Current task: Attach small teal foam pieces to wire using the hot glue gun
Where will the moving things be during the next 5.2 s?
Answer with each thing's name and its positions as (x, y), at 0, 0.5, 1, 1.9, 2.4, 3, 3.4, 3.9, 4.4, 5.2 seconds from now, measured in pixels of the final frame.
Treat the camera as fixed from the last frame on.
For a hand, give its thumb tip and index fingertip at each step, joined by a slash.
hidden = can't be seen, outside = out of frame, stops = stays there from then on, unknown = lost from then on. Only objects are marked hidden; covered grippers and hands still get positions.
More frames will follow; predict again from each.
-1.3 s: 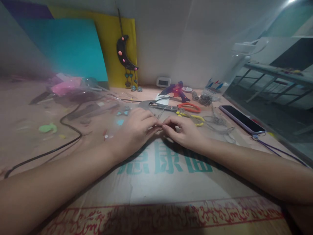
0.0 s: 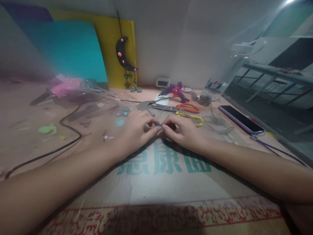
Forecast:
teal foam piece on thin wire: (160, 126) (159, 129) (159, 131) (158, 131) (158, 130) (160, 129) (158, 132) (158, 132) (159, 127) (160, 125)
left hand: (160, 128)/(157, 126) (157, 129)/(155, 132) (156, 131)/(155, 133) (153, 131)/(155, 132) (153, 130)/(157, 131) (158, 130)/(157, 133) (154, 132)/(156, 134) (155, 132)/(156, 135) (156, 123)/(155, 129) (160, 129)/(157, 131)
right hand: (164, 126)/(164, 130) (163, 130)/(163, 133) (161, 132)/(163, 135) (162, 131)/(164, 135) (162, 130)/(164, 133) (162, 130)/(164, 133) (161, 133)/(164, 136) (161, 132)/(164, 135) (164, 127)/(166, 130) (162, 127)/(164, 131)

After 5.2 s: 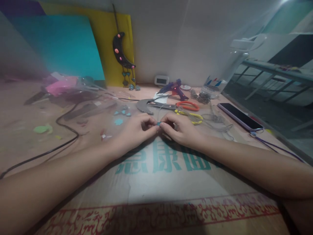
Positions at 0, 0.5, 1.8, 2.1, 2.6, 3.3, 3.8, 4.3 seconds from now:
left hand: (158, 127)/(155, 129) (154, 131)/(154, 133) (158, 127)/(155, 127) (155, 127)/(152, 128) (155, 126)/(152, 129) (154, 121)/(151, 127) (153, 120)/(153, 126) (152, 117)/(150, 124)
right hand: (161, 125)/(163, 129) (159, 128)/(160, 131) (161, 124)/(162, 129) (159, 127)/(161, 132) (161, 129)/(161, 132) (161, 124)/(163, 130) (172, 104)/(172, 107) unknown

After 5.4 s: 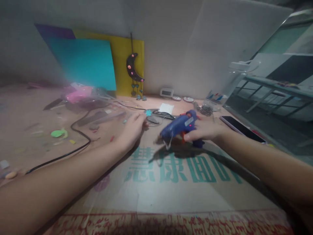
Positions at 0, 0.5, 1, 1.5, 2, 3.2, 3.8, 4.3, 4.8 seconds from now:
teal foam piece on thin wire: (148, 113) (159, 123) (160, 125) (161, 125) (161, 124) (160, 124) (160, 123) (159, 123) (164, 129)
blue hot glue gun: (181, 125) (193, 117) (190, 129) (188, 129) (187, 130) (187, 130) (187, 130) (197, 122) (183, 98)
left hand: (147, 115)/(146, 121) (156, 124)/(154, 130) (156, 125)/(156, 130) (157, 126)/(157, 131) (157, 126)/(157, 131) (157, 126)/(156, 131) (157, 125)/(156, 130) (155, 124)/(154, 130) (160, 129)/(159, 134)
right hand: (186, 143)/(174, 141) (186, 120)/(183, 126) (182, 135)/(186, 141) (179, 135)/(185, 136) (179, 135)/(183, 136) (178, 135)/(186, 137) (179, 136)/(184, 136) (188, 124)/(185, 133) (181, 103)/(182, 102)

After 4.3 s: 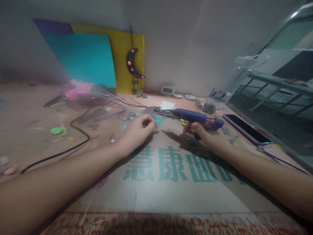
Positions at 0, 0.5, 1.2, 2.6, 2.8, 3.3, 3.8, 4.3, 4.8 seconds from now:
teal foam piece on thin wire: (158, 121) (164, 127) (166, 127) (159, 119) (160, 119) (160, 119) (164, 123) stops
blue hot glue gun: (198, 119) (184, 96) (183, 99) stops
left hand: (155, 122)/(154, 128) (159, 127)/(158, 132) (161, 128)/(160, 133) (160, 120)/(158, 124) (161, 121)/(159, 125) (158, 120)/(155, 125) (162, 125)/(160, 130) stops
right hand: (189, 123)/(186, 131) (182, 101)/(183, 100) (177, 114)/(173, 110) (167, 129)/(163, 127) (164, 139)/(156, 137) (169, 128)/(169, 129) (167, 120)/(169, 122) (164, 127)/(167, 127) (164, 126)/(169, 121)

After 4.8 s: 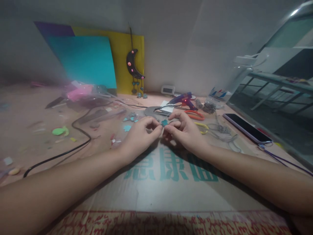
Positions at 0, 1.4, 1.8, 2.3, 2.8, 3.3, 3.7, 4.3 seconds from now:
left hand: (161, 127)/(160, 132) (159, 124)/(159, 128) (159, 126)/(158, 130) (160, 127)/(161, 131) (159, 121)/(161, 126) (162, 125)/(160, 130) (162, 126)/(160, 131) (159, 124)/(157, 129)
right hand: (164, 126)/(169, 120) (162, 130)/(163, 128) (166, 124)/(167, 126) (164, 127)/(165, 129) (166, 125)/(169, 128) (166, 126)/(166, 125) (168, 124)/(169, 128) (188, 103)/(185, 103)

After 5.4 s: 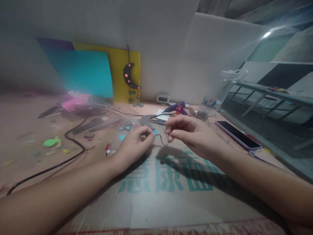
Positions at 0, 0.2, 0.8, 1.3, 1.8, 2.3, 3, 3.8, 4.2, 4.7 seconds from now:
right hand: (170, 134)/(168, 126) (172, 137)/(170, 125) (175, 137)/(178, 129) (175, 134)/(190, 133) (174, 133)/(186, 131) (171, 134)/(171, 133) (169, 138)/(169, 136) (163, 136)/(164, 133) (168, 130)/(166, 137) (165, 136)/(166, 136)

